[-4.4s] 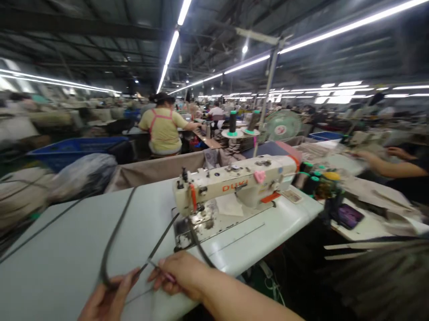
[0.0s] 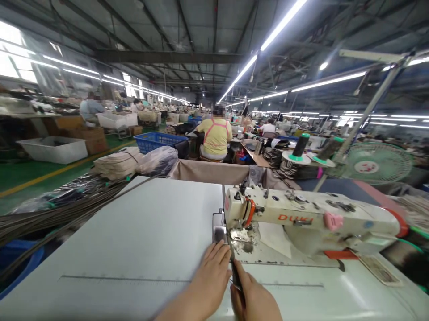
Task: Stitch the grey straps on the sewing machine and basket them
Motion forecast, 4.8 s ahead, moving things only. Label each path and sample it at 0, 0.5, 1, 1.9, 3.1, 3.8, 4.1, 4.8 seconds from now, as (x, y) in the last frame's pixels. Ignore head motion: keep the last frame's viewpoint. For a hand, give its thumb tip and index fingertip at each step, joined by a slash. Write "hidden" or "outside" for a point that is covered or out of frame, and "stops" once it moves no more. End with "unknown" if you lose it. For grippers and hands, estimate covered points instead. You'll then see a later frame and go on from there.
grey strap: (233, 259) (234, 273) (233, 260) (226, 235) (221, 211) (213, 199) (208, 201) (203, 213)
thread snips: (237, 287) (246, 281) stops
left hand: (227, 269)/(234, 250) (234, 277)/(234, 249) (231, 273)/(234, 250) (229, 258)/(230, 240) (225, 227)/(231, 223) (224, 230)/(227, 227) (221, 232)/(223, 233) (224, 247)/(226, 249)
right hand: (239, 284)/(233, 259) (250, 280)/(243, 261) (249, 282)/(243, 272) (250, 284)/(244, 272) stops

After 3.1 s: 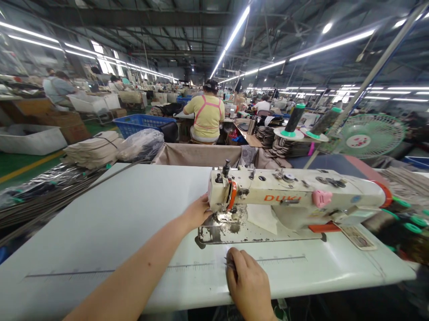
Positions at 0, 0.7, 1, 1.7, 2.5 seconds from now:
grey strap: (208, 194) (199, 182) (193, 185) (188, 197) (189, 214)
left hand: (213, 210)/(219, 206) (210, 213)/(215, 210) (208, 215)/(210, 216) (210, 229)/(213, 230) (215, 253)/(224, 233)

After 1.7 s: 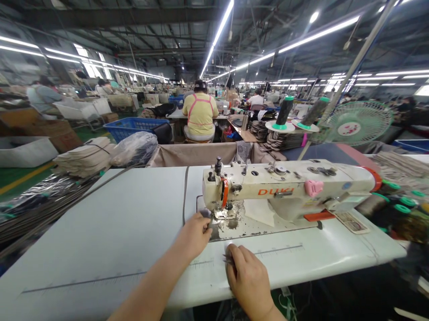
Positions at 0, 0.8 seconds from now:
grey strap: (184, 198) (185, 214)
left hand: (208, 227)/(211, 228) (214, 250)/(222, 230)

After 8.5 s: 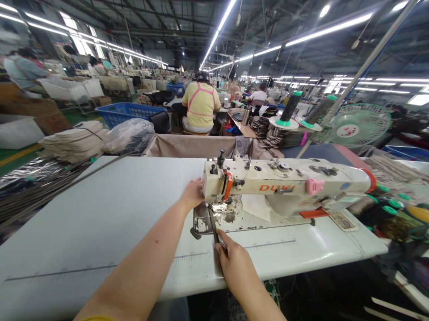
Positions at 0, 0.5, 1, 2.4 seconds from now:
grey strap: hidden (203, 174) (191, 172) (138, 202)
grey strap: (214, 230) (214, 227) (214, 228) (209, 220)
thread snips: (223, 244) (221, 239) (224, 238) (195, 237)
right hand: (220, 243)/(216, 229) (220, 241)/(216, 228) (220, 238)/(218, 227) (181, 238)/(192, 242)

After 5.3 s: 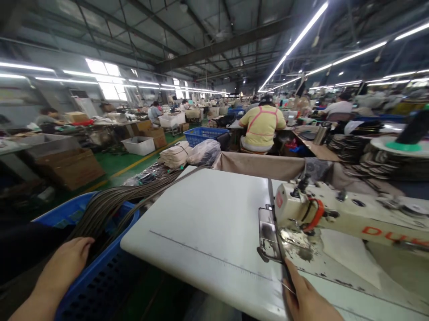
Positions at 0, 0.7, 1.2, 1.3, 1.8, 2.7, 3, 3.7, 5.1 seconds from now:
grey strap: (281, 245) (285, 267) (284, 259) (283, 253) (279, 237) (272, 225) (268, 201) (250, 198) (245, 217)
thread snips: (290, 289) (290, 293) (314, 296) stops
left hand: (91, 241)/(96, 241) (277, 272)/(283, 256) (284, 280)/(285, 254) (283, 279)/(284, 254) (281, 268)/(284, 247) (270, 230)/(278, 230) (277, 226)/(283, 222) (269, 235)/(272, 237) (279, 269)/(284, 245)
right hand: (290, 281)/(285, 258) (293, 288)/(288, 265) (321, 298)/(310, 273) (322, 299)/(310, 275) (322, 300)/(311, 276) (323, 302)/(311, 278) (322, 303)/(311, 279) (322, 302)/(312, 281) (327, 306)/(313, 288)

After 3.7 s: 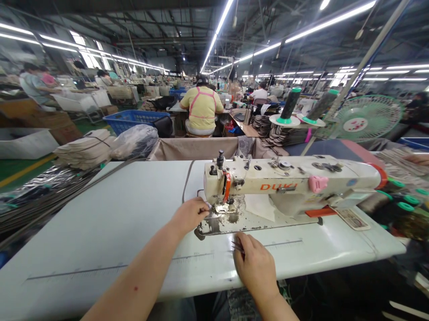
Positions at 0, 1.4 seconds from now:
grey strap: (186, 183) (181, 204)
left hand: (206, 212)/(208, 213) (214, 238)/(217, 216)

